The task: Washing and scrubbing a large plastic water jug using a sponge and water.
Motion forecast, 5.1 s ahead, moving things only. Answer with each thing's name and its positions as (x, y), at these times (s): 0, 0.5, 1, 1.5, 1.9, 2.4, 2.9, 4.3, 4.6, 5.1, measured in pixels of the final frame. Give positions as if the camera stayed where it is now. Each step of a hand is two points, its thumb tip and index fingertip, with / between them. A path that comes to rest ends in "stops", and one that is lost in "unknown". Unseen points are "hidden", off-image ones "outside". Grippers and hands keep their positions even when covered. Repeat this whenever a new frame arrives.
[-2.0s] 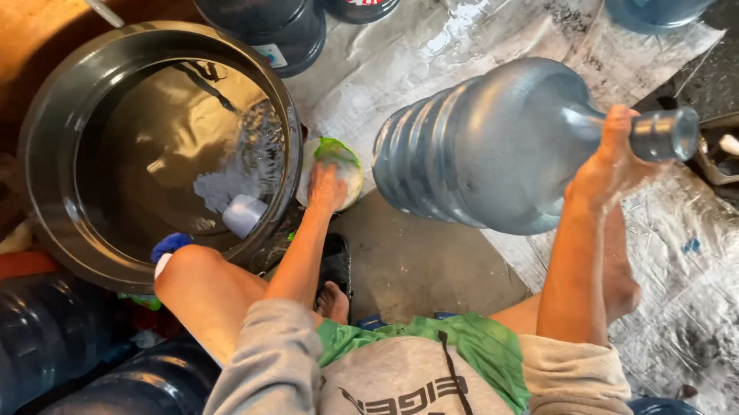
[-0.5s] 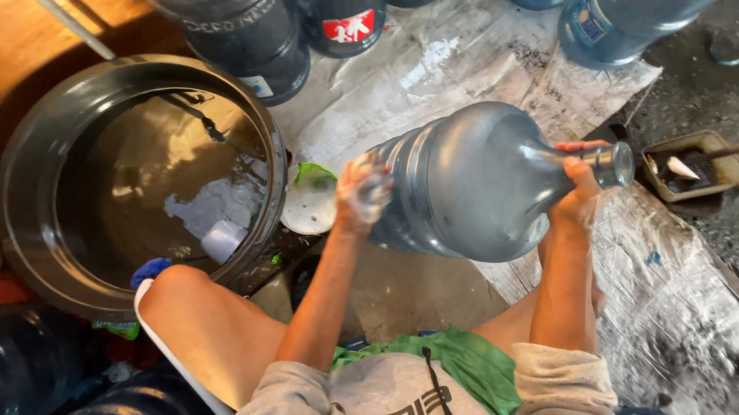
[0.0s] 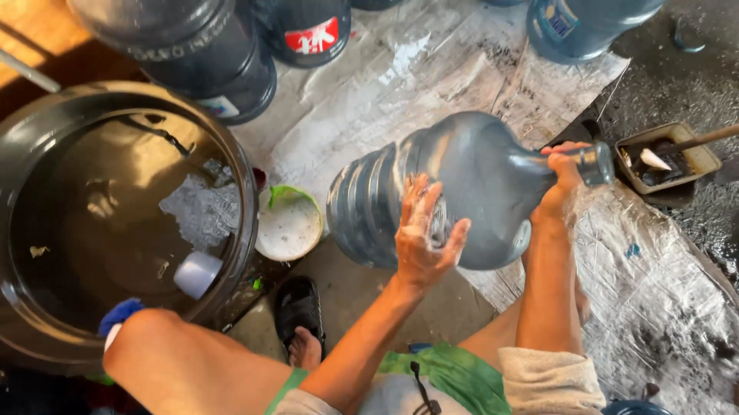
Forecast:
large translucent blue water jug: (445, 194) (445, 191) (449, 203) (452, 198) (452, 206) (445, 209) (447, 226) (445, 226) (452, 222) (458, 213)
soapy grey scrubbing sponge: (436, 225) (459, 113) (440, 121) (446, 210) (455, 207) (441, 256) (425, 237) (420, 154) (422, 251) (421, 205)
left hand: (467, 223)/(439, 187) (486, 219)/(488, 176) (438, 124)/(438, 110) (462, 209)/(446, 171) (468, 212)/(458, 175) (462, 256)/(436, 217) (442, 241)/(427, 201) (432, 155)/(429, 133) (429, 255)/(420, 220) (427, 212)/(425, 174)
right hand: (557, 152)/(573, 145) (539, 143)/(562, 133) (539, 162)/(555, 162) (553, 159)/(567, 157) (548, 164)/(568, 165) (552, 182)/(569, 178) (551, 211)/(579, 206) (546, 199)/(558, 202) (579, 202)/(592, 201) (589, 196)/(600, 187)

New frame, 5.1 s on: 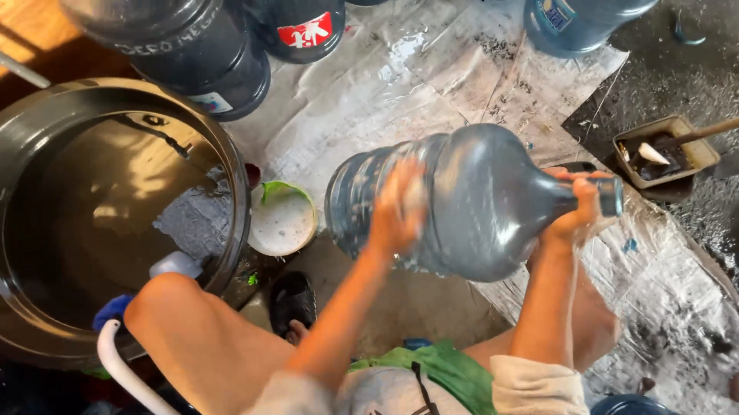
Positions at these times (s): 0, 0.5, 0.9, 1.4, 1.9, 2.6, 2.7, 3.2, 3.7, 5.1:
large translucent blue water jug: (450, 204) (452, 196) (443, 203) (458, 217) (459, 238) (450, 234) (452, 224) (441, 202) (444, 206) (451, 229)
soapy grey scrubbing sponge: (412, 196) (422, 212) (425, 127) (405, 228) (426, 188) (455, 133) (468, 161) (463, 156) (456, 151) (441, 181)
left hand: (419, 203)/(417, 164) (424, 220)/(422, 181) (431, 134)/(432, 122) (416, 234)/(408, 199) (430, 192)/(427, 175) (468, 141)/(467, 126) (468, 168)/(463, 138) (488, 293)/(511, 270) (469, 163)/(464, 152) (450, 197)/(448, 160)
right hand: (580, 185)/(592, 176) (587, 179)/(591, 176) (567, 187)/(584, 187) (590, 221)/(609, 199) (587, 212)/(604, 203) (556, 187)/(551, 186) (555, 175)/(568, 170) (545, 146)/(565, 155) (532, 151)/(554, 153) (566, 214)/(587, 203)

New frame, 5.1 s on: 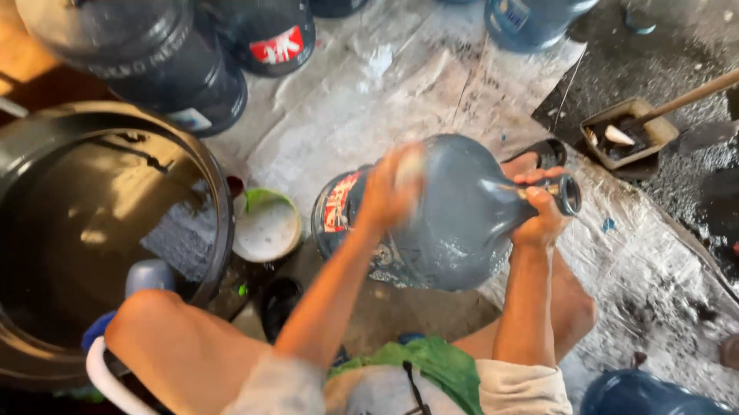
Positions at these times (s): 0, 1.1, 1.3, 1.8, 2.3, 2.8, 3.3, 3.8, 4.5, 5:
large translucent blue water jug: (425, 214) (400, 186) (401, 185) (403, 191) (412, 213) (401, 191) (379, 211) (375, 192) (391, 197) (413, 207)
soapy grey scrubbing sponge: (410, 169) (431, 242) (413, 192) (363, 209) (403, 150) (417, 238) (382, 244) (362, 209) (408, 253) (301, 240)
left hand: (420, 184)/(415, 149) (441, 246)/(458, 214) (420, 199)/(427, 162) (374, 214)/(359, 176) (414, 166)/(408, 128) (425, 254)/(426, 201) (391, 259)/(389, 207) (376, 213)/(353, 177) (417, 268)/(409, 221) (290, 217)/(287, 195)
right hand: (528, 188)/(546, 176) (471, 127)/(494, 130) (472, 136)/(494, 137) (486, 163)/(525, 150) (524, 184)/(537, 180) (454, 180)/(477, 166) (413, 215)/(432, 193) (377, 195)/(404, 161) (373, 158)/(390, 139) (557, 192)/(557, 183)

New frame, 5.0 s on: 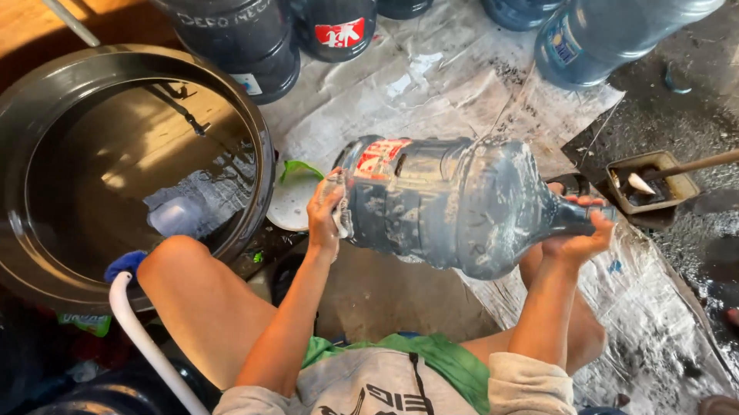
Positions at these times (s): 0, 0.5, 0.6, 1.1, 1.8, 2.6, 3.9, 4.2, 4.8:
large translucent blue water jug: (450, 205) (441, 225) (441, 226) (444, 226) (435, 214) (437, 190) (448, 186) (457, 172) (456, 168)
soapy grey scrubbing sponge: (343, 213) (363, 215) (363, 215) (309, 213) (303, 218) (308, 224) (332, 229) (364, 200) (388, 176)
left hand: (340, 189)/(338, 169) (367, 211)/(358, 187) (369, 210)/(359, 186) (309, 201)/(304, 187) (304, 209)/(296, 193) (299, 208)/(298, 201) (333, 218)/(329, 203) (367, 191)/(358, 172) (385, 163)/(387, 147)
right hand: (596, 215)/(597, 207) (582, 248)/(579, 230) (581, 252)/(578, 234) (593, 258)/(576, 248) (572, 228)/(553, 226) (583, 194)/(577, 204) (567, 111)/(565, 113) (560, 90)/(559, 96) (563, 91)/(561, 98)

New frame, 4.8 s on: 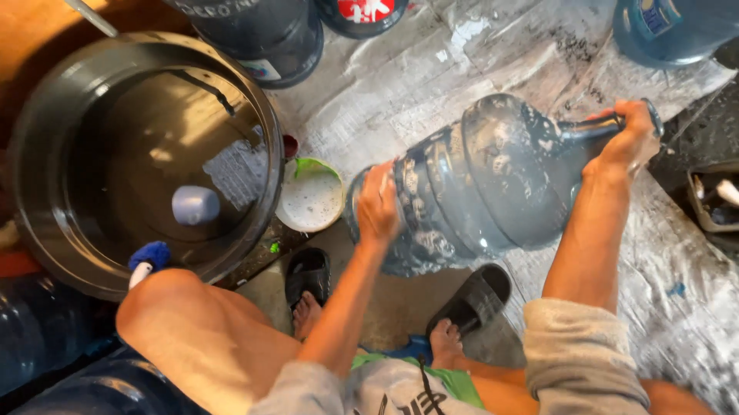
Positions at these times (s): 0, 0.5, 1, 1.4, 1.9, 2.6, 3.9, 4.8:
large translucent blue water jug: (473, 187) (473, 201) (470, 206) (459, 209) (465, 202) (460, 223) (448, 217) (467, 215)
soapy grey scrubbing sponge: (390, 196) (405, 242) (442, 264) (467, 279) (475, 295) (384, 229) (404, 214) (373, 203)
left hand: (387, 183)/(393, 162) (410, 240)/(398, 212) (449, 259)/(433, 229) (476, 274)/(465, 251) (472, 294)/(486, 275) (391, 233)/(384, 205) (413, 220)/(394, 197) (367, 193)/(361, 179)
right hand: (620, 104)/(617, 113) (640, 142)/(627, 152) (645, 172)/(627, 178) (635, 169)/(622, 175) (641, 165)/(628, 171) (574, 215)/(566, 221) (429, 196)/(427, 183) (419, 206)/(425, 185)

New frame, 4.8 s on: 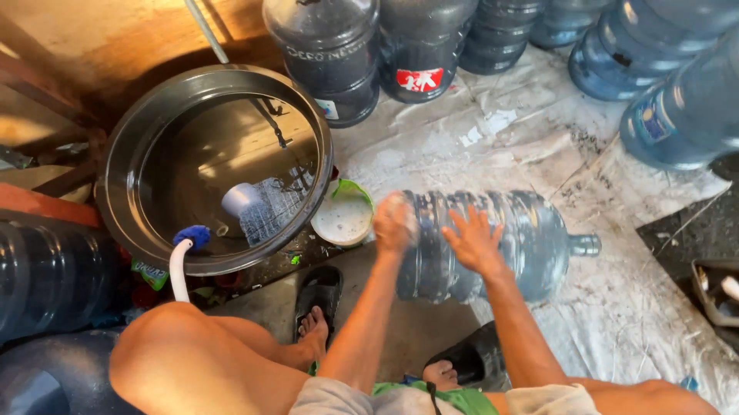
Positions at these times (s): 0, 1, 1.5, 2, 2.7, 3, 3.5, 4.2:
large translucent blue water jug: (485, 246) (491, 247) (485, 247) (475, 235) (473, 231) (477, 224) (478, 227) (481, 233)
soapy grey scrubbing sponge: (405, 216) (333, 226) (392, 250) (408, 194) (399, 184) (400, 235) (395, 258) (401, 204)
left hand: (403, 204)/(399, 194) (322, 212)/(338, 201) (403, 244)/(385, 215) (413, 197)/(407, 189) (414, 189)/(410, 185) (407, 232)/(393, 210) (404, 251)/(385, 234) (410, 208)/(396, 189)
right hand: (443, 229)/(450, 215) (438, 229)/(452, 209) (437, 221)/(452, 215) (435, 231)/(445, 206) (433, 232)/(444, 207) (434, 209)/(443, 191) (433, 201)/(442, 186) (436, 210)/(445, 192)

